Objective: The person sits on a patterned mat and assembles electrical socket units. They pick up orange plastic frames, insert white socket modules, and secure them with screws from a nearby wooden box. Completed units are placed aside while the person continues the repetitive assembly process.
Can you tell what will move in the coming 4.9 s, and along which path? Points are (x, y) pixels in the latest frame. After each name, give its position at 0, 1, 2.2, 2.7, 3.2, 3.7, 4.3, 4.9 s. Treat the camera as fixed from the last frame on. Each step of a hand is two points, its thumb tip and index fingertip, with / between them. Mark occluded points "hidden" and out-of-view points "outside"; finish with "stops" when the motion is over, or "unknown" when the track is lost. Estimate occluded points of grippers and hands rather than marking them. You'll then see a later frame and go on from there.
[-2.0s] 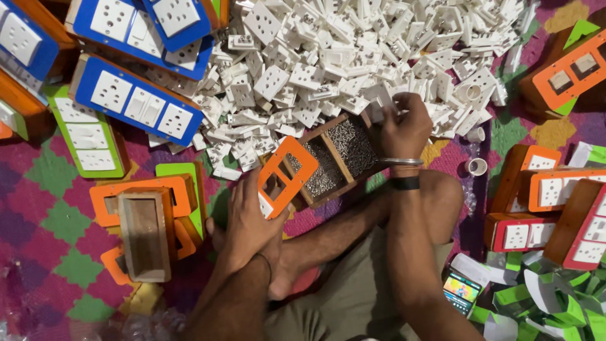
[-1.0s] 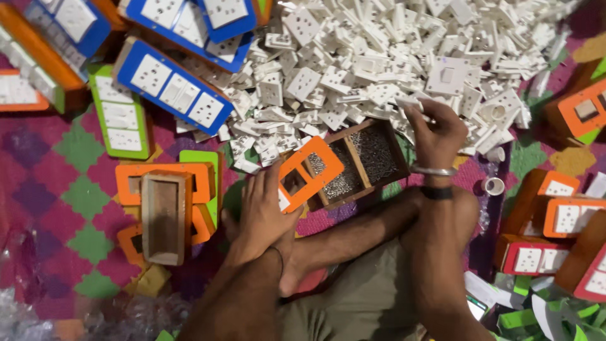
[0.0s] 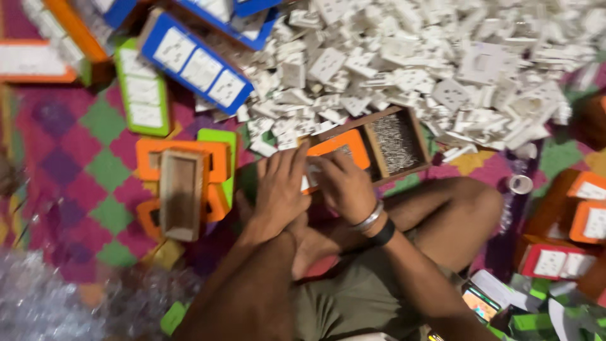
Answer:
orange plastic faceplate frame: (327, 163) (328, 175) (318, 162) (321, 163) (316, 162) (318, 164) (316, 160) (315, 158)
white switch module: hidden (430, 81) (325, 157) (325, 159) (318, 161) (321, 161) (320, 158) (319, 156)
left hand: (302, 191)/(304, 142) (319, 200)/(311, 150) (314, 187)/(301, 138) (311, 186)/(305, 140) (318, 183)/(296, 140) (318, 187)/(300, 142) (314, 185)/(299, 139) (314, 178)/(297, 138)
right hand: (317, 175)/(314, 160) (427, 80)/(432, 73) (334, 164)/(338, 165) (325, 167)/(333, 158) (390, 142)/(398, 132) (398, 139)/(398, 135) (333, 173)/(330, 169) (331, 168)/(341, 168)

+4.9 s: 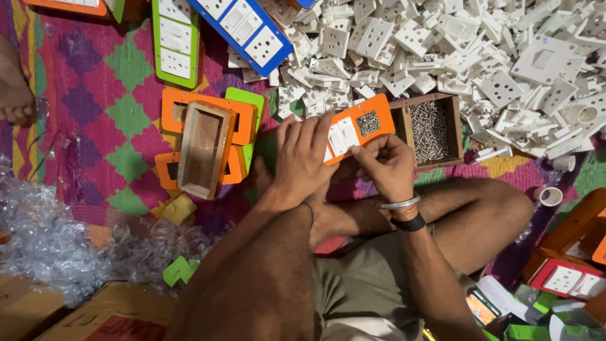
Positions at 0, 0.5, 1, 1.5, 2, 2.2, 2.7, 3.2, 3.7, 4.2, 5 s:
right hand: (357, 148)/(366, 151) (356, 146)/(354, 145) (358, 143)/(355, 144) (356, 144)/(355, 145) (360, 142)/(353, 145) (352, 147)/(352, 148) (357, 142)/(357, 145) (351, 146)/(354, 149) (355, 143)/(353, 145) (394, 129)/(394, 133) (423, 125)/(425, 123)

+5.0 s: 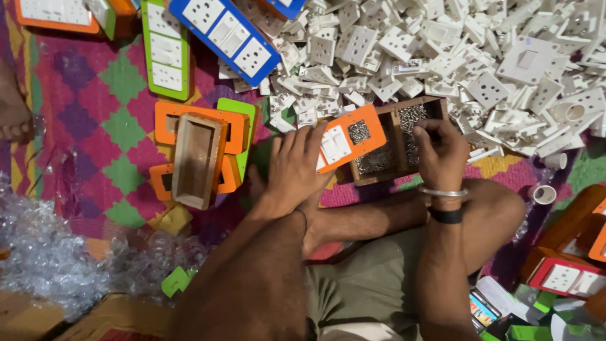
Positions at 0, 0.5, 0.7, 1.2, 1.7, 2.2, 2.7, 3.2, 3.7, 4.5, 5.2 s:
orange plastic faceplate frame: (335, 144) (345, 155) (344, 156) (341, 143) (337, 144) (338, 142) (332, 139) (328, 137) (311, 136) (307, 137) (319, 144)
white switch module: (329, 148) (340, 156) (341, 158) (335, 146) (332, 147) (333, 144) (326, 143) (322, 139) (304, 141) (298, 142) (312, 147)
white switch module: (340, 142) (351, 153) (351, 154) (346, 141) (343, 141) (344, 140) (336, 136) (332, 134) (312, 134) (307, 135) (320, 142)
left hand: (332, 169)/(321, 121) (335, 175)/(335, 126) (334, 176)/(338, 129) (335, 167)/(323, 119) (333, 166)/(321, 119) (327, 171)/(324, 118) (327, 165)/(314, 117) (326, 159)/(312, 126) (314, 154)/(300, 117) (314, 160)/(300, 122) (319, 168)/(309, 122)
right hand: (413, 129)/(416, 127) (356, 145)/(356, 138) (354, 144)/(361, 138) (411, 145)/(421, 140) (404, 143)/(408, 133) (343, 161)/(339, 157) (336, 159)/(345, 170) (320, 156)/(324, 144) (308, 151)/(310, 142) (381, 129)/(396, 125) (386, 135)/(398, 129)

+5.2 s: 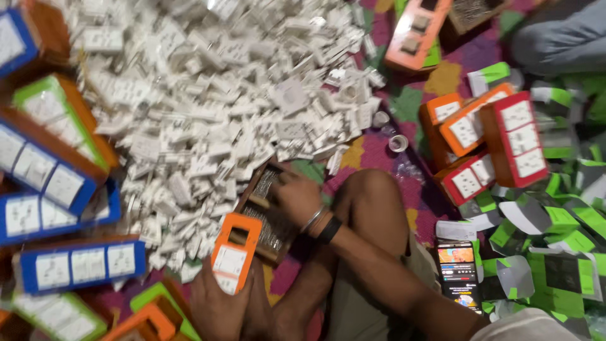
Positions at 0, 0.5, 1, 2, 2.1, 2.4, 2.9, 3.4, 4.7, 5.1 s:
orange plastic faceplate frame: (232, 258) (252, 248) (254, 255) (254, 257) (256, 257) (253, 259) (247, 243) (250, 248) (249, 259) (246, 251)
white switch module: (229, 265) (249, 253) (252, 260) (254, 265) (255, 265) (253, 267) (241, 253) (242, 259) (246, 270) (242, 259)
white switch module: (232, 255) (255, 244) (257, 252) (255, 254) (257, 254) (254, 255) (243, 243) (244, 248) (247, 259) (243, 249)
left hand: (251, 271)/(208, 253) (263, 271)/(224, 240) (263, 273)/(228, 241) (240, 271)/(239, 259) (242, 269)/(240, 257) (239, 271)/(238, 261) (268, 288)/(246, 251) (274, 287)/(240, 246) (265, 286)/(231, 253) (261, 289)/(247, 254)
right hand: (276, 201)/(279, 190) (255, 238)/(252, 235) (244, 245)/(244, 239) (260, 222)/(261, 222) (261, 222)/(263, 221) (260, 224)/(260, 223) (262, 204)/(252, 192) (260, 200)/(250, 194) (259, 213)/(252, 212) (258, 199)/(249, 206)

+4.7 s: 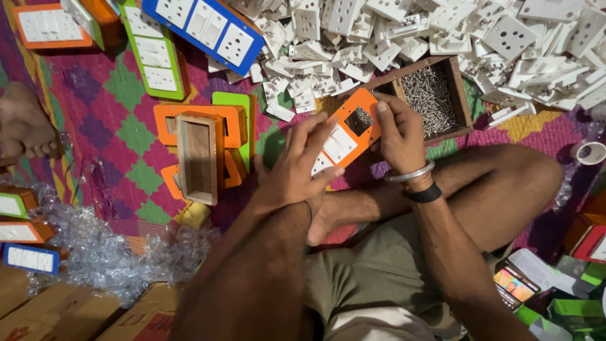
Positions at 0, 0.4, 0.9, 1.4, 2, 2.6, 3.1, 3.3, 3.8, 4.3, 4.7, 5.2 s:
orange plastic faceplate frame: (340, 140) (345, 131) (316, 112) (320, 115) (327, 118) (326, 117) (325, 116) (326, 116) (326, 117) (326, 117) (324, 118) (317, 114)
white switch module: (334, 148) (337, 136) (313, 122) (318, 126) (324, 128) (323, 128) (322, 126) (324, 127) (323, 128) (322, 127) (321, 129) (314, 123)
white switch module: (343, 139) (346, 127) (319, 109) (324, 113) (331, 116) (329, 116) (329, 114) (330, 114) (330, 115) (330, 115) (328, 117) (319, 110)
left hand: (338, 174)/(336, 122) (331, 174)/(350, 135) (302, 140)/(326, 124) (291, 140)/(325, 128) (299, 143)/(329, 142) (296, 142)/(321, 134) (293, 139)/(320, 130) (294, 139)/(321, 131) (295, 139)/(322, 133) (291, 139)/(322, 130) (292, 139)/(322, 128) (282, 131)/(313, 120)
right hand: (381, 105)/(371, 98) (397, 90)/(376, 90) (364, 133)/(356, 115) (368, 127)/(366, 122) (349, 122)/(345, 121) (341, 124)/(348, 126) (342, 123)/(349, 124) (339, 117)/(349, 123) (339, 126)/(345, 123) (333, 127)/(349, 124) (339, 127)/(345, 121) (334, 147)/(335, 116)

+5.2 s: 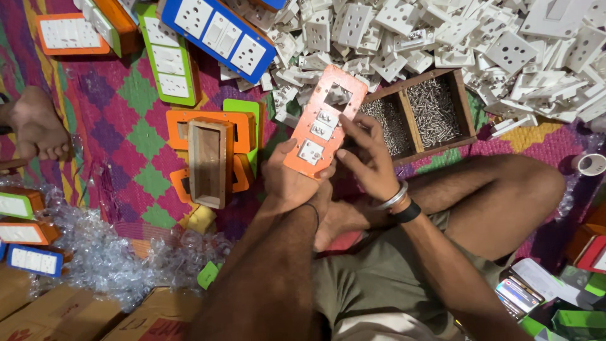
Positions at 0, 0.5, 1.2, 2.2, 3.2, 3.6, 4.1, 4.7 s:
orange plastic faceplate frame: (325, 122) (324, 121) (326, 124) (347, 136) (346, 135) (350, 138) (352, 138) (345, 132)
white switch module: (321, 131) (321, 130) (323, 132) (345, 145) (343, 144) (347, 148) (348, 147) (342, 139)
white switch module: (327, 118) (326, 117) (330, 120) (353, 135) (350, 135) (356, 138) (357, 138) (349, 130)
left hand: (290, 138)/(320, 128) (290, 137)/(318, 125) (295, 141)/(326, 131) (329, 157)/(346, 123) (329, 155)/(342, 123) (330, 160)/(344, 129) (333, 160)/(350, 123) (307, 142)/(331, 136)
right hand: (340, 154)/(342, 124) (355, 155)/(345, 134) (371, 142)/(366, 137) (359, 132)/(357, 128) (356, 131)/(358, 126) (363, 121)/(368, 123) (365, 125)/(379, 119) (382, 110)/(389, 107)

